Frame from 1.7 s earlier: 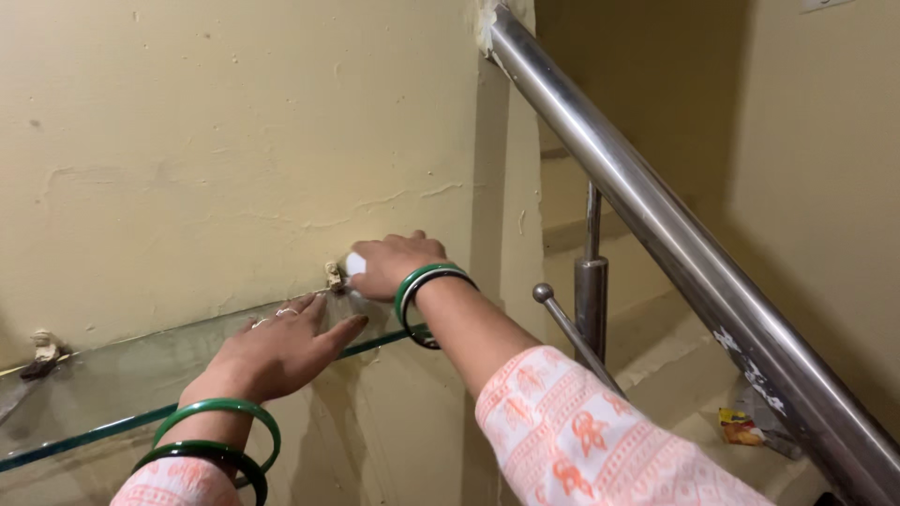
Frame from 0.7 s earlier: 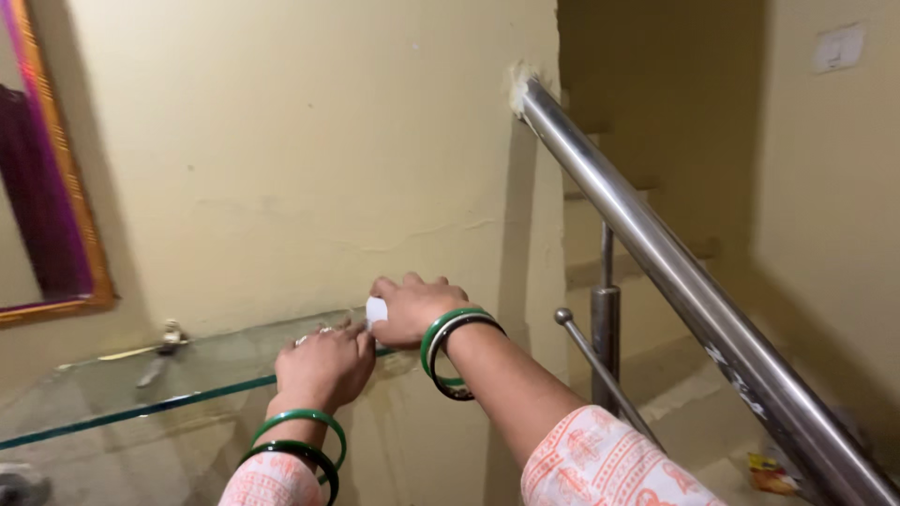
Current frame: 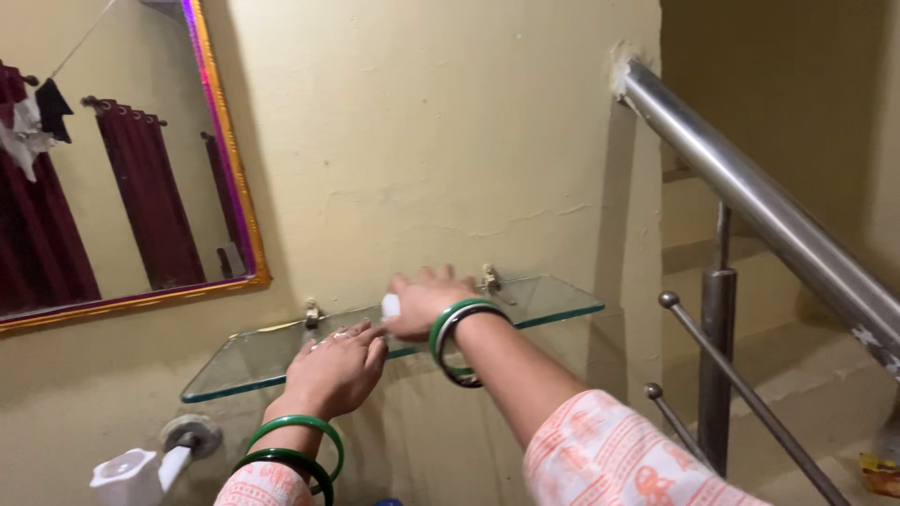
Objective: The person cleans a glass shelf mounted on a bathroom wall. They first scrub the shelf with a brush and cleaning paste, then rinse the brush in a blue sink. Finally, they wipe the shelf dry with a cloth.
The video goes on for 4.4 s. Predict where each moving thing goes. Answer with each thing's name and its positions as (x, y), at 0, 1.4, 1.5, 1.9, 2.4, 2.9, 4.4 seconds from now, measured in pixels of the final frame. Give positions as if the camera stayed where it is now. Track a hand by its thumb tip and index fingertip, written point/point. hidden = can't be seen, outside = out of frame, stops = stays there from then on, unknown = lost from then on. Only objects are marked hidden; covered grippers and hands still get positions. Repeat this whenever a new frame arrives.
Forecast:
white scrub brush with yellow-green bristles: (404, 308) (315, 339) (327, 325) (304, 322) (293, 339) (376, 320) (343, 321)
left hand: (376, 344)/(380, 325) (284, 364)/(271, 355) (281, 363)/(265, 357) (269, 354)/(239, 343) (260, 325)/(254, 341) (321, 345)/(300, 343) (318, 357)/(310, 338)
right hand: (399, 326)/(402, 290) (304, 359)/(289, 322) (312, 348)/(303, 312) (287, 343)/(279, 310) (267, 365)/(257, 324) (366, 339)/(346, 303) (337, 337)/(329, 313)

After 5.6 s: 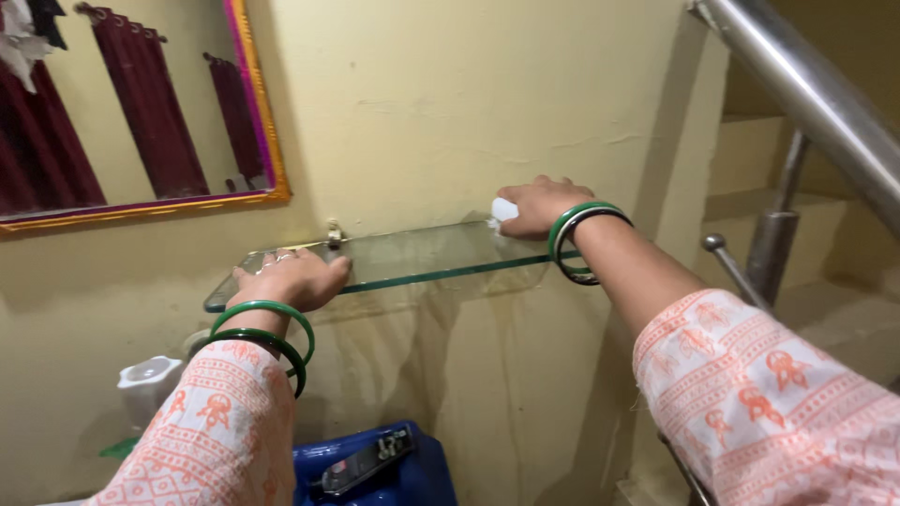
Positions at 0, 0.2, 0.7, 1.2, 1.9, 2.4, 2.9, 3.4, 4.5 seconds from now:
white scrub brush with yellow-green bristles: (515, 214) (492, 223) (543, 216) (438, 230) (431, 220) (523, 214) (488, 236) (424, 250) (298, 251)
left hand: (344, 263)/(302, 252) (366, 263)/(326, 252) (429, 257)/(404, 255) (401, 261)/(392, 255) (414, 259)/(393, 247) (402, 255)/(386, 255) (408, 251)/(396, 257) (392, 297)/(394, 259) (263, 286)/(257, 298)
right hand: (501, 232)/(502, 208) (483, 249)/(476, 223) (536, 238)/(528, 207) (434, 252)/(423, 223) (425, 243)/(417, 212) (515, 235)/(504, 200) (500, 272)/(466, 215) (444, 297)/(405, 224) (283, 261)/(273, 232)

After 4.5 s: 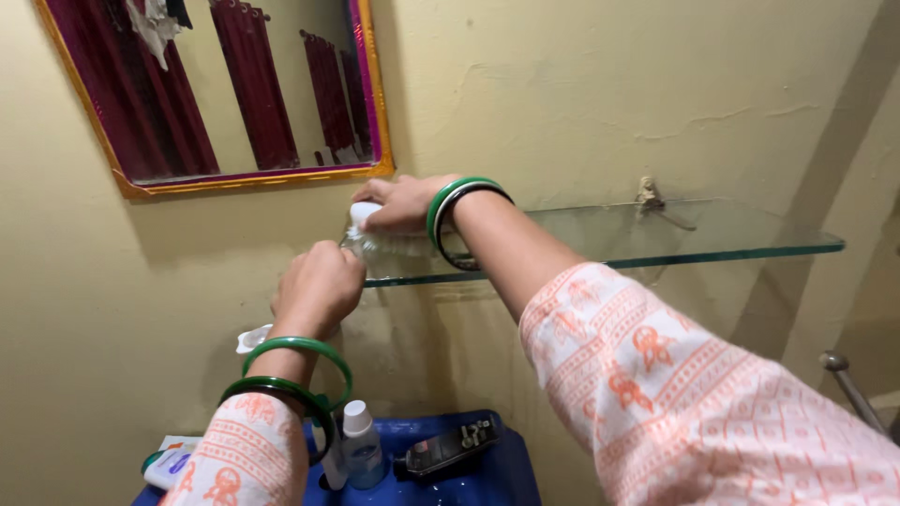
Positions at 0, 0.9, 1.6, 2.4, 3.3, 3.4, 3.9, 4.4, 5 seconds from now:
white scrub brush with yellow-green bristles: (380, 221) (364, 246) (558, 210) (606, 199) (500, 193) (514, 194) (630, 197) (697, 194) (664, 175)
left hand: (344, 254)/(339, 266) (322, 255)/(317, 266) (472, 231)/(458, 243) (526, 237)/(499, 215) (536, 240)/(461, 171) (535, 241)/(474, 189) (532, 235)/(490, 212) (635, 219)/(589, 203) (648, 230)/(597, 208)
right hand: (364, 230)/(357, 200) (358, 277)/(339, 219) (550, 237)/(530, 187) (592, 220)/(587, 179) (481, 210)/(467, 184) (507, 216)/(489, 181) (611, 219)/(597, 181) (679, 215)/(665, 191) (645, 195)/(645, 172)

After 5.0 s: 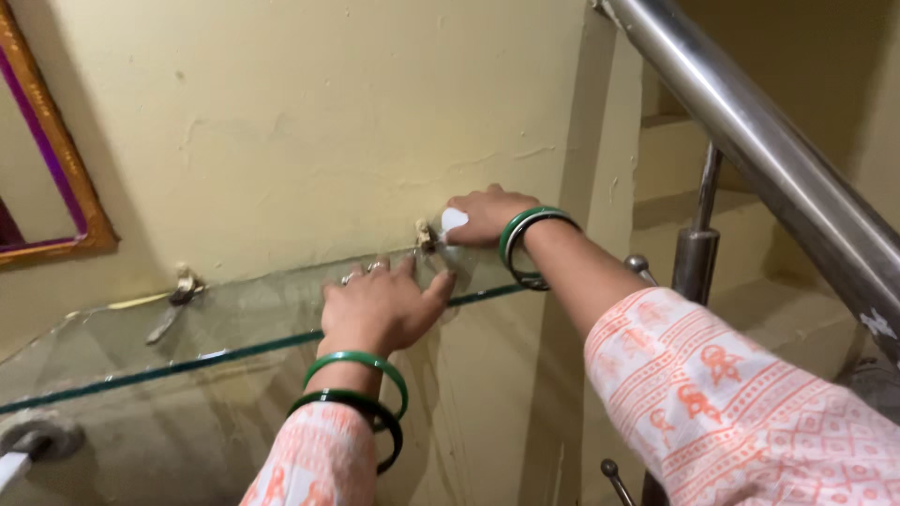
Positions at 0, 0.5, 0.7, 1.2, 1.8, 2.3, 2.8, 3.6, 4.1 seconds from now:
white scrub brush with yellow-green bristles: (464, 224) (481, 240) (453, 243) (309, 279) (178, 296) (113, 322) (308, 272) (316, 311) (216, 419)
left hand: (447, 281)/(406, 263) (424, 265)/(408, 276) (421, 265)/(395, 281) (301, 333)/(276, 302) (100, 378)/(114, 336) (77, 398)/(61, 362) (147, 354)/(109, 349) (276, 327)/(289, 313) (119, 356)/(136, 349)
right hand: (449, 244)/(451, 221) (467, 261)/(463, 239) (447, 277)/(436, 237) (321, 334)/(293, 254) (120, 317)/(168, 277) (74, 353)/(93, 296) (283, 296)/(288, 252) (295, 358)/(307, 262) (238, 369)/(260, 357)

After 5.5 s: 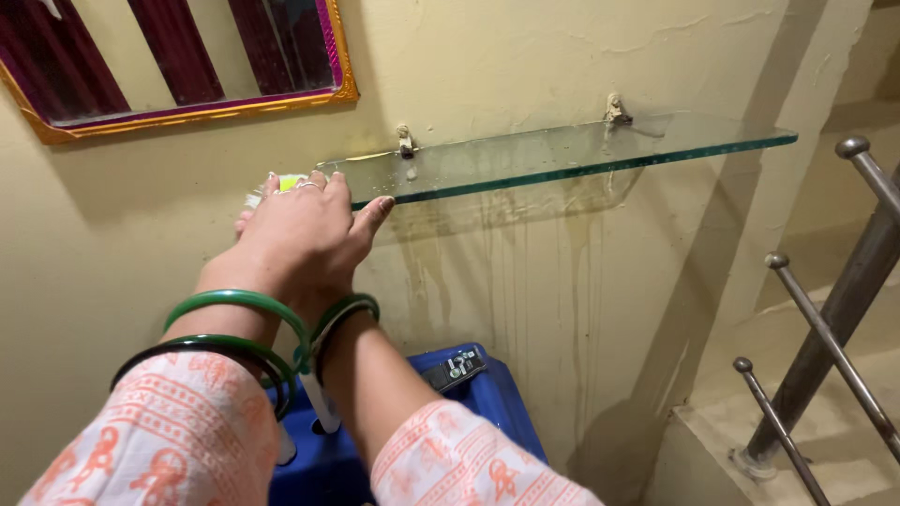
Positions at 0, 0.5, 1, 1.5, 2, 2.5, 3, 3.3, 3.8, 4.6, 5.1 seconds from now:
white scrub brush with yellow-green bristles: (283, 194) (389, 207) (480, 207) (508, 160) (542, 165) (503, 183) (624, 172) (596, 185) (736, 173) (715, 155) (664, 151)
left hand: (383, 202)/(332, 197) (419, 182)/(358, 216) (513, 161)/(480, 172) (545, 158)/(499, 158) (548, 157)/(493, 168) (545, 154)/(495, 159) (527, 150)/(494, 164) (588, 142)/(551, 157) (738, 153)/(691, 145) (749, 130)/(650, 145) (751, 135)/(656, 138)
right hand: (378, 204)/(313, 175) (423, 200)/(383, 190) (499, 179)/(458, 164) (535, 153)/(497, 136) (582, 150)/(549, 133) (539, 177)/(493, 159) (654, 165)/(611, 148) (636, 173)/(597, 155) (790, 158)/(744, 133) (758, 144)/(715, 123) (695, 137)/(653, 124)

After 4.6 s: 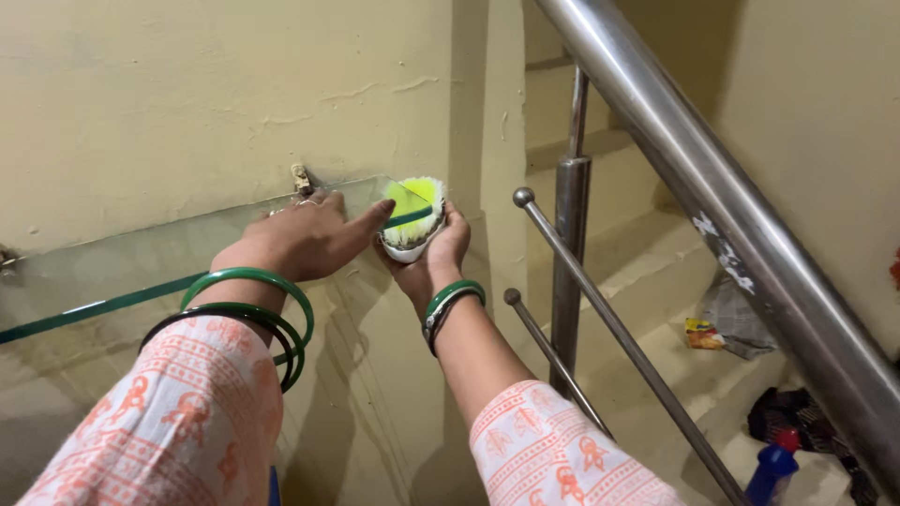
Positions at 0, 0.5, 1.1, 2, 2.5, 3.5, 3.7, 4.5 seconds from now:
white scrub brush with yellow-green bristles: (411, 216) (368, 216) (400, 237) (373, 189) (362, 192) (347, 198) (330, 189) (325, 191)
left hand: (384, 205)/(331, 219) (393, 208)/(342, 209) (366, 191)/(358, 211) (332, 261)/(297, 211) (324, 243)/(284, 205) (355, 249)/(271, 220) (353, 240)/(270, 216) (332, 253)/(278, 205)
right hand: (441, 204)/(405, 188) (393, 201)/(351, 192) (437, 220)/(393, 209) (356, 201)/(350, 174) (362, 213)/(325, 179) (312, 206)/(305, 180) (300, 195)/(303, 173) (292, 197)/(310, 187)

